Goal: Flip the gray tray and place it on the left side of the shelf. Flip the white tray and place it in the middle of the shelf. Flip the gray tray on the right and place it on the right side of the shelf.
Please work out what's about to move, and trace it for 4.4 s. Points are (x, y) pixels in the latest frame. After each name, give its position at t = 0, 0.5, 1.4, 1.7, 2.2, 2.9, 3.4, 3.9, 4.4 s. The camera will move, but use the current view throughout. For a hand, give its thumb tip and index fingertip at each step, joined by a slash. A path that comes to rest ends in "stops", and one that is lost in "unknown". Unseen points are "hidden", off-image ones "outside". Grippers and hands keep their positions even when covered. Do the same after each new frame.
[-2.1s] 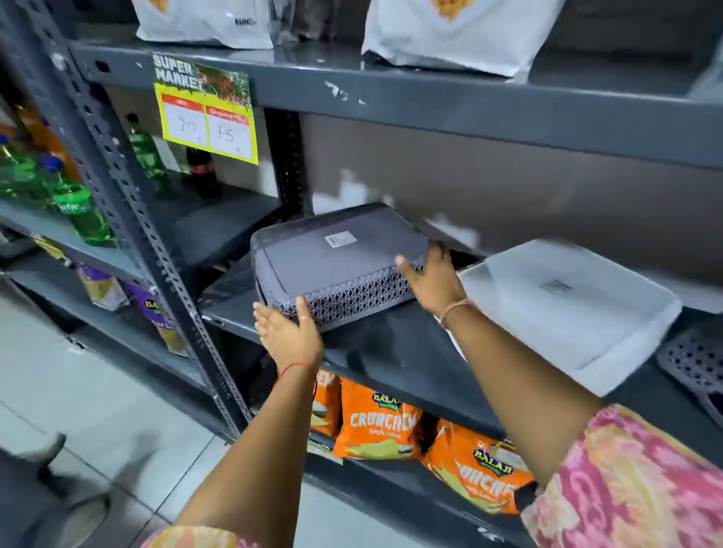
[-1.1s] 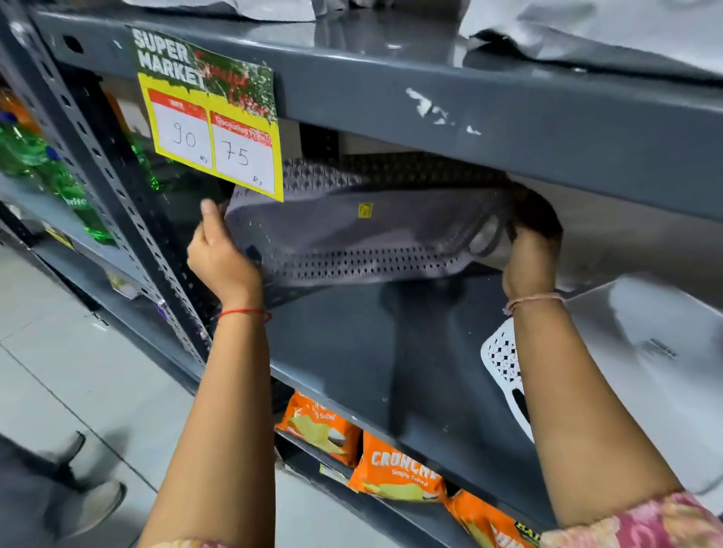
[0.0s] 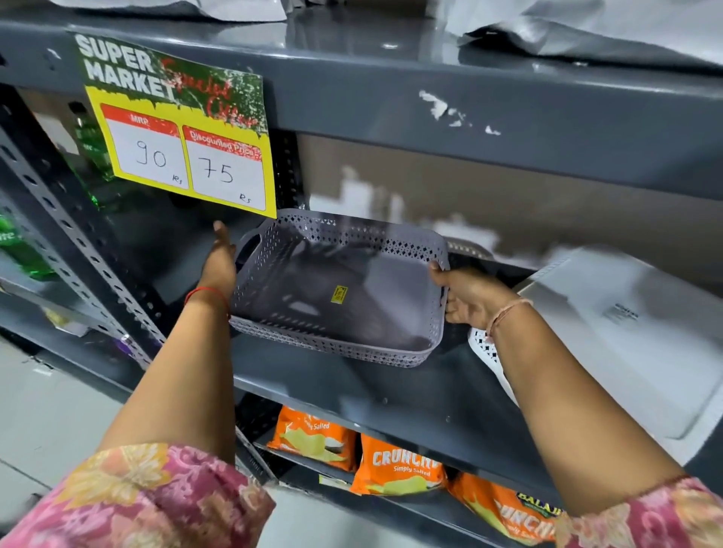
gray perforated plastic tray: (339, 288) (345, 292) (495, 318) stops
white perforated plastic tray: (616, 339) (616, 339) (591, 345) (627, 276) (579, 329) (568, 342) (517, 333) stops
left hand: (227, 221)/(256, 241) (272, 238)/(262, 243) (557, 363)/(509, 348) (471, 313)/(526, 301) (484, 247)/(570, 279) (629, 282)/(582, 268) outside outside outside
right hand: (423, 268)/(428, 274) (435, 295)/(446, 256) outside/(722, 290) outside outside/(718, 282) outside outside outside outside

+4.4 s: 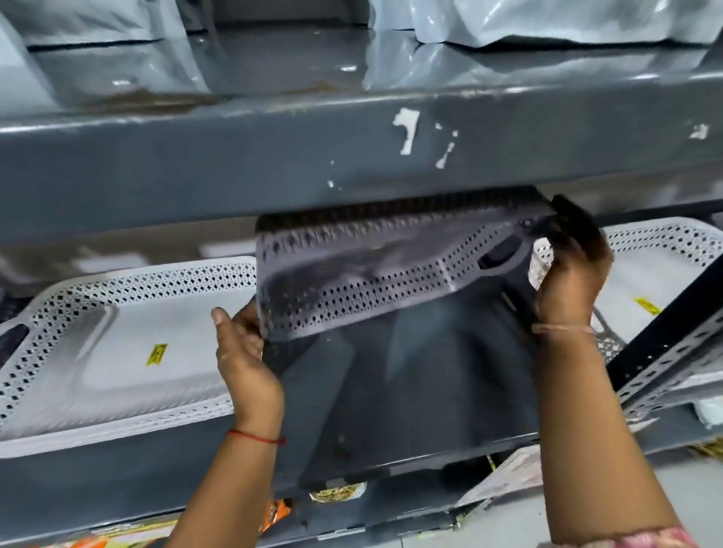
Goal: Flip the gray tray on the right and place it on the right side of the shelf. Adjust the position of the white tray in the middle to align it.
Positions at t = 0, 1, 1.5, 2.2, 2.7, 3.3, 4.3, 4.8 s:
white perforated plastic tray: (124, 354) (124, 354) (124, 354) (169, 345) (163, 346) (164, 330) (160, 358) (156, 381)
gray perforated plastic tray: (395, 266) (395, 306) (364, 312) (364, 312) (345, 322) (338, 308) (344, 363) (353, 402)
left hand: (218, 310)/(269, 305) (266, 268)/(318, 268) (203, 311)/(179, 284) outside outside outside outside outside
right hand: (538, 234)/(551, 205) (476, 275)/(489, 256) (299, 296)/(335, 249) (255, 327)/(281, 297) (250, 333)/(266, 319) (253, 344)/(269, 334) (238, 412)/(265, 365) (236, 448)/(264, 401)

